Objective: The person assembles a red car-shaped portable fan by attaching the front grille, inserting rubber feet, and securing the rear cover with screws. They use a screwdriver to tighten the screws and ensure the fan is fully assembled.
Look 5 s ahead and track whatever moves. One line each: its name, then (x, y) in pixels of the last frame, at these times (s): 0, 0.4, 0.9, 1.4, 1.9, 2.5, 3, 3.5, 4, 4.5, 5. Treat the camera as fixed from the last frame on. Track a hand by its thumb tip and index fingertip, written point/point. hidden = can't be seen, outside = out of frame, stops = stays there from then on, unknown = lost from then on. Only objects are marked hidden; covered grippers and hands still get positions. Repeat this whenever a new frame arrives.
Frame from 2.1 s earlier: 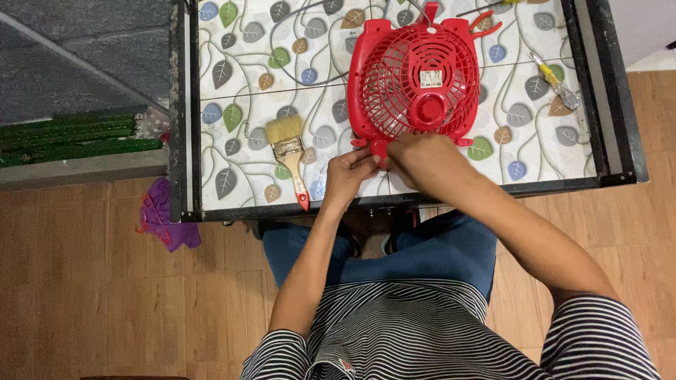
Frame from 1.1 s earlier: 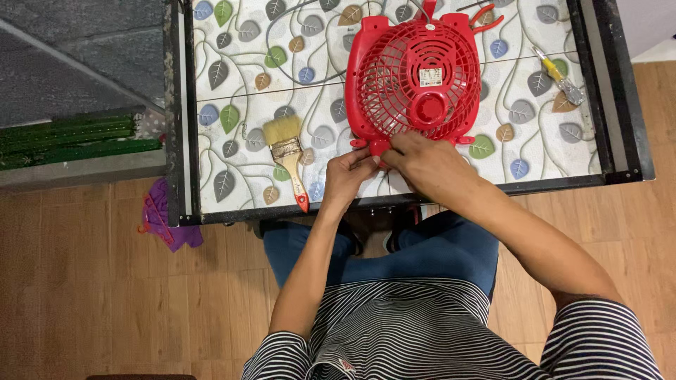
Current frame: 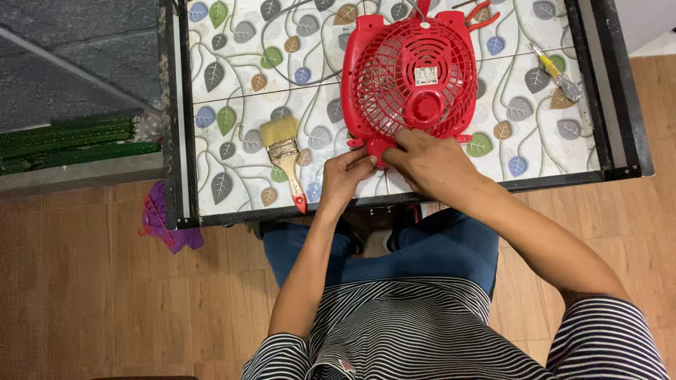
left hand: (372, 160)/(373, 150) (372, 160)/(374, 150) (372, 160)/(374, 150) (372, 159)/(373, 152) (371, 160)/(373, 151) (372, 161)/(373, 151) (371, 163)/(372, 152) (377, 164)/(369, 156) (391, 170)/(388, 158) (395, 177)/(392, 162) (400, 172)/(400, 156)
right hand: (397, 169)/(389, 158) (386, 166)/(393, 159) (386, 157)/(401, 145) (391, 168)/(389, 154) (396, 168)/(396, 158) (398, 173)/(390, 164) (388, 162)/(393, 158) (386, 167)/(393, 157) (404, 164)/(390, 151) (394, 170)/(393, 157) (399, 170)/(407, 144)

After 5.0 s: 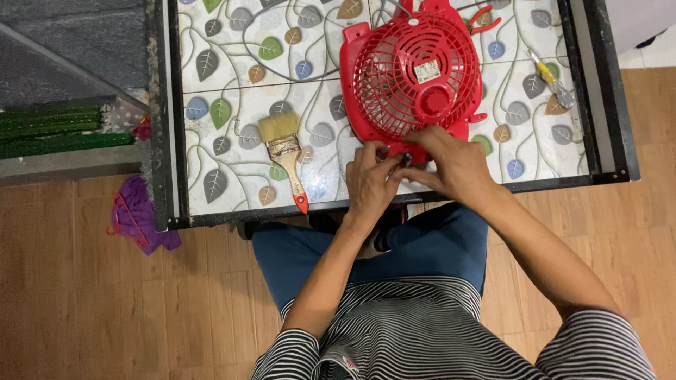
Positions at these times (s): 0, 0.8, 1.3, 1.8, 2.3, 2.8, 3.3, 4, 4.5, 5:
stubby black screwdriver: (411, 158) hidden hidden (417, 160) (433, 158) (451, 156) (442, 159) (437, 163) (411, 163) (402, 164)
left hand: (401, 175)/(402, 159) (408, 175)/(405, 156) (402, 172)/(403, 159) (405, 174)/(400, 156) (402, 173)/(400, 155) (405, 168)/(396, 151) (404, 169)/(395, 151) (399, 171)/(385, 156) stops
right hand: (406, 174)/(414, 147) (405, 165)/(426, 160) (395, 163)/(431, 166) (409, 168)/(424, 160) (394, 167)/(431, 169) (436, 164)/(433, 146) (424, 165)/(427, 155) (424, 169)/(423, 156) (404, 172)/(402, 159) (400, 174)/(396, 160)

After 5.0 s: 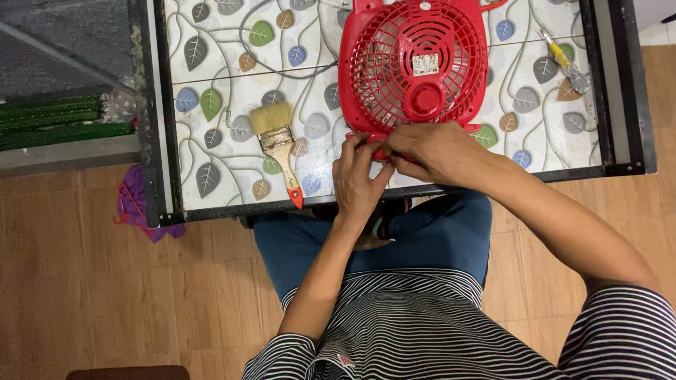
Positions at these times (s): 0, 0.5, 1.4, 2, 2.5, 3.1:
right hand: (396, 166)/(391, 151) (403, 163)/(379, 152) (408, 163)/(378, 150) (395, 159)/(378, 152) (376, 151)/(408, 145) (395, 157)/(382, 143)

